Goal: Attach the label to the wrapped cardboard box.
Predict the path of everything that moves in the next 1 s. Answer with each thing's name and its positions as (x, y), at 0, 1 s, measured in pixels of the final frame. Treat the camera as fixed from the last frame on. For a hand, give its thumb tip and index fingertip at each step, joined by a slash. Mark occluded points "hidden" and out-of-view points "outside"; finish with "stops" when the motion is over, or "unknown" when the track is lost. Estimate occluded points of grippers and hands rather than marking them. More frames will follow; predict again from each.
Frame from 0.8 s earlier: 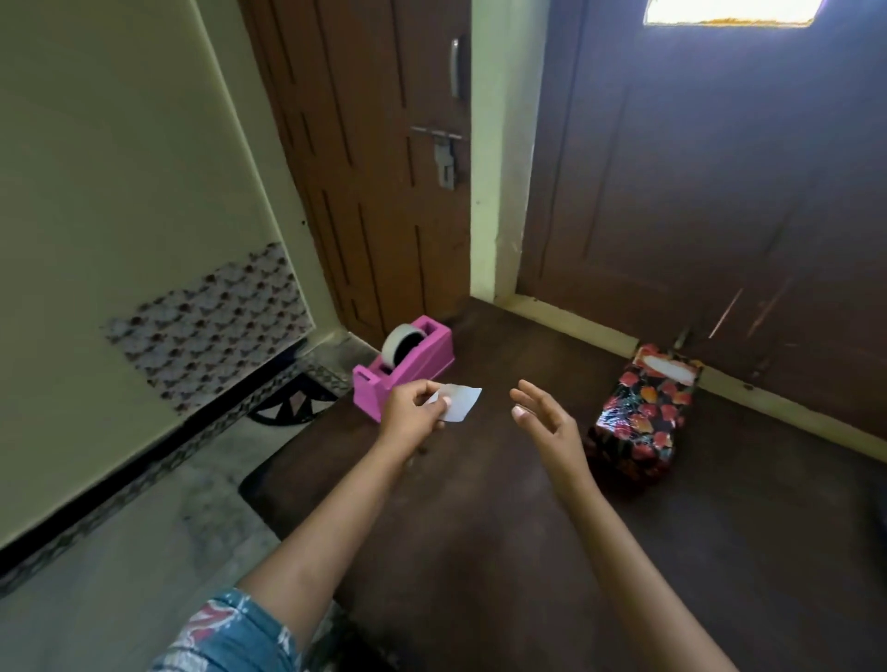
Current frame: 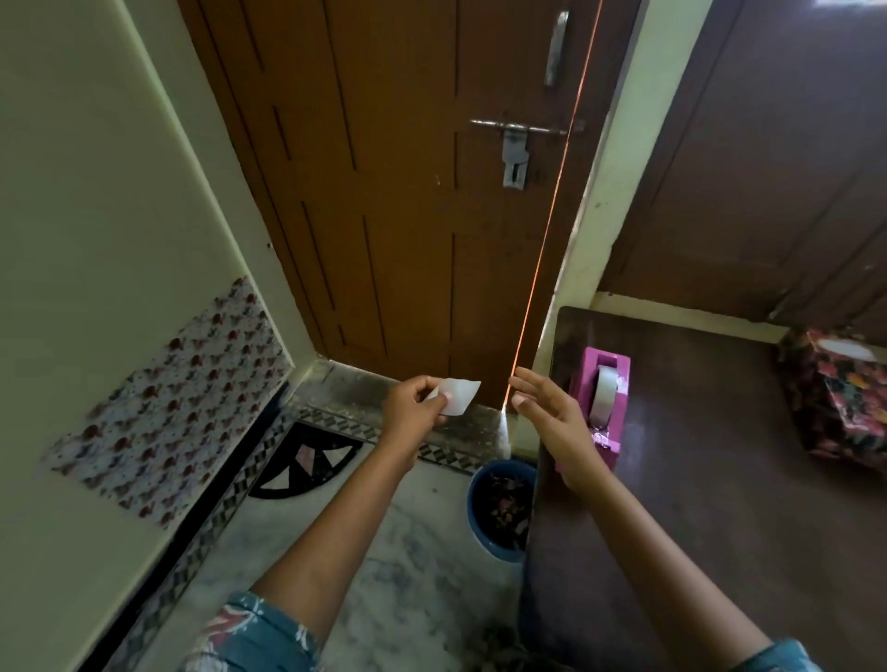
right hand: (512, 396)/(513, 367) (485, 409)/(498, 399)

